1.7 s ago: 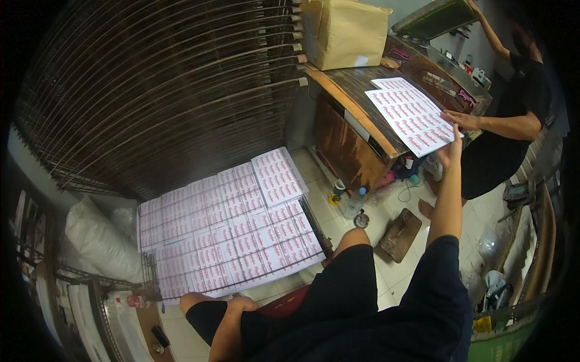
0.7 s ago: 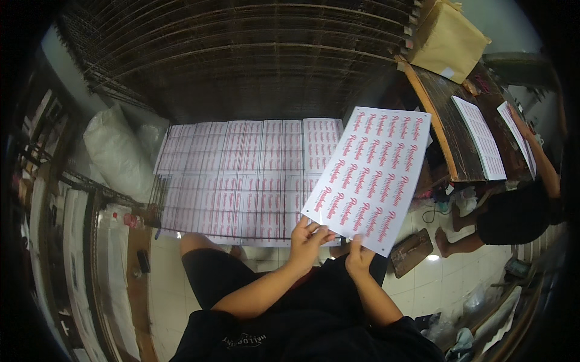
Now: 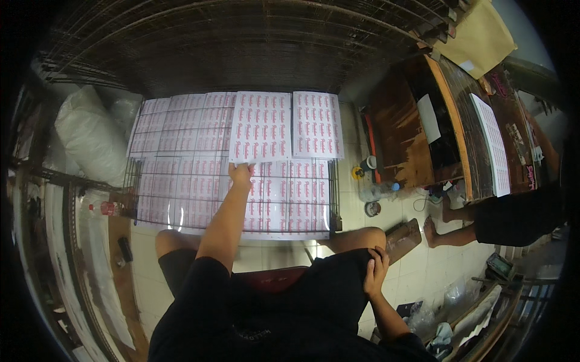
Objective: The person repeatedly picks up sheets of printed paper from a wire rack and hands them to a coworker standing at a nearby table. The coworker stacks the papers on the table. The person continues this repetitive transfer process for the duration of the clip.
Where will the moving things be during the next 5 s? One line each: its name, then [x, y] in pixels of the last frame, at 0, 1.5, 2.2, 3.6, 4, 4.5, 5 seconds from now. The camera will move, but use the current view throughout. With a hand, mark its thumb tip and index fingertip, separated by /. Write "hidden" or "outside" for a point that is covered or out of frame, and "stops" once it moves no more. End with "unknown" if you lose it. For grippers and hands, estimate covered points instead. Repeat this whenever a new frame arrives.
white sheet with red print: hidden hidden hidden hidden [535, 147] [484, 161] [422, 168]
left hand: [246, 164]/[239, 155] [254, 157]/[248, 152] [254, 158]/[246, 159] [273, 249]/[268, 239] [274, 252]/[267, 239] [274, 251]/[268, 239] [333, 260]/[330, 230]
right hand: [371, 260]/[371, 251] [373, 257]/[373, 249] [373, 257]/[373, 249] [485, 210]/[486, 202] [520, 215]/[504, 201] [507, 202]/[500, 189] [417, 242]/[424, 226]

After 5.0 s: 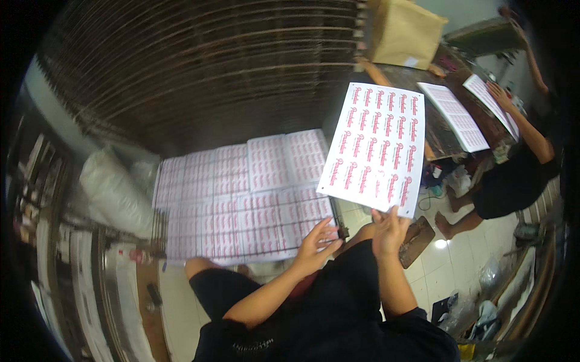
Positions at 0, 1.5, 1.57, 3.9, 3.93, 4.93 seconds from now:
white sheet with red print: [375, 148] [223, 173] [225, 173] [232, 166] stops
left hand: [335, 244]/[327, 222] [230, 199]/[224, 197] [232, 198]/[226, 196] [260, 218]/[245, 207] [261, 220]/[247, 208] [280, 250]/[273, 245]
right hand: [396, 206]/[401, 194] [376, 246]/[378, 239] [376, 246]/[379, 238] [375, 248]/[376, 241] [373, 247]/[375, 239] [501, 156]/[482, 146]

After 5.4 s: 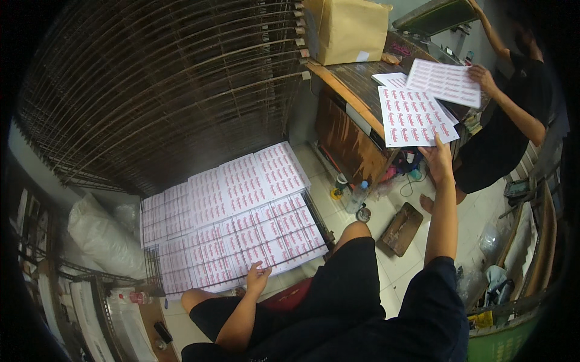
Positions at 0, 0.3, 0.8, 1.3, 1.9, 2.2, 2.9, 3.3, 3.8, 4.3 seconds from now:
white sheet with red print: [414, 116] [372, 136] [294, 196] [176, 220] [172, 213] [175, 209] [176, 208] [176, 208] [178, 207] [180, 204]
left hand: [271, 269]/[262, 263] [283, 266]/[274, 256] [282, 250]/[271, 237] [174, 256]/[165, 253] [168, 236]/[162, 238] [172, 234]/[168, 235] [175, 233]/[170, 236] [176, 235]/[171, 237] [179, 235]/[174, 239] [180, 238]/[175, 240]
right hand: [437, 133]/[434, 128] [395, 175]/[395, 164] [315, 249]/[320, 228] [371, 229]/[372, 218] [380, 226]/[379, 223] [379, 224]/[379, 222] [380, 222]/[381, 220] [381, 222]/[382, 220] [382, 223]/[382, 222] [377, 225]/[377, 223]

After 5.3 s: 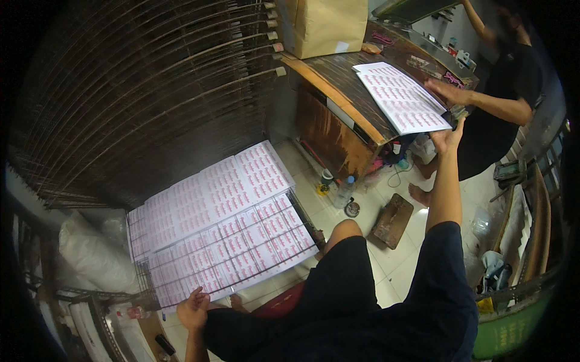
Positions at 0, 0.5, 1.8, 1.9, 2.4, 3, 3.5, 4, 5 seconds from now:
white sheet with red print: [405, 102] [379, 101] [155, 248] [147, 244] [140, 227] [144, 224] [145, 224] stops
left hand: [207, 298]/[200, 290] [225, 290]/[216, 280] [173, 284]/[165, 284] [161, 276]/[154, 275] [144, 250]/[140, 250] [149, 247]/[144, 247] [152, 247]/[148, 248] [158, 249]/[156, 249] [322, 284]/[313, 262]
right hand: [460, 116]/[437, 113] [405, 133]/[411, 119] [394, 220]/[396, 207] [395, 217]/[397, 205] [395, 212]/[398, 203] [395, 208]/[400, 200] [399, 208]/[403, 199] [403, 208]/[411, 200] [448, 147]/[446, 145]

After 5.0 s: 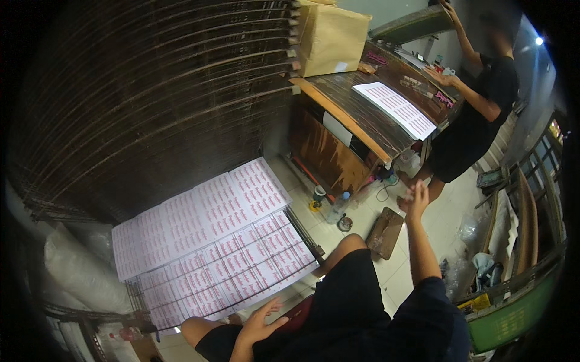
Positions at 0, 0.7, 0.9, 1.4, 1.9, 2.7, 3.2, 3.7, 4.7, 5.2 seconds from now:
white sheet with red print: hidden [406, 110] [401, 121] [369, 161] [285, 237] [281, 242] [280, 242] [282, 247] stops
left hand: [282, 320]/[275, 299] [258, 306]/[248, 296] [257, 305]/[246, 296] [226, 317]/[213, 307] [200, 320]/[191, 316] [198, 317]/[190, 313] [198, 317]/[189, 314] [197, 317]/[189, 314] [252, 309]/[243, 299] [248, 305]/[239, 298]
right hand: [418, 185]/[417, 181] [458, 136]/[435, 131] [444, 132]/[428, 126] [410, 198]/[407, 189] [308, 257]/[308, 249] [300, 259]/[301, 252] [298, 259]/[300, 253] [298, 263]/[301, 267] [349, 237]/[352, 232] [348, 237]/[351, 232]

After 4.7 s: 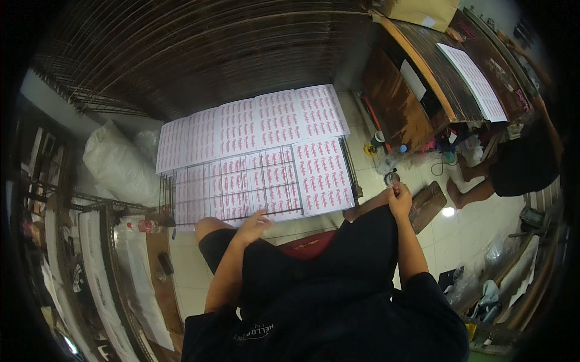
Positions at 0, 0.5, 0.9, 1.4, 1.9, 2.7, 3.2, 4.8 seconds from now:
white sheet with red print: hidden hidden hidden [508, 63] [475, 87] [333, 142] [266, 173] [273, 187]
left hand: [272, 224]/[268, 212] [271, 220]/[264, 210] [270, 221]/[264, 211] [269, 221]/[262, 211] [267, 222]/[261, 212] [307, 203]/[299, 186] [261, 213]/[255, 208] [265, 218]/[257, 214]
right hand: [391, 187]/[395, 184] [390, 187]/[394, 184] [414, 175]/[416, 172] [517, 137]/[502, 130] [502, 113]/[488, 107] [346, 185]/[349, 172] [321, 230]/[327, 202] [388, 206]/[391, 201]

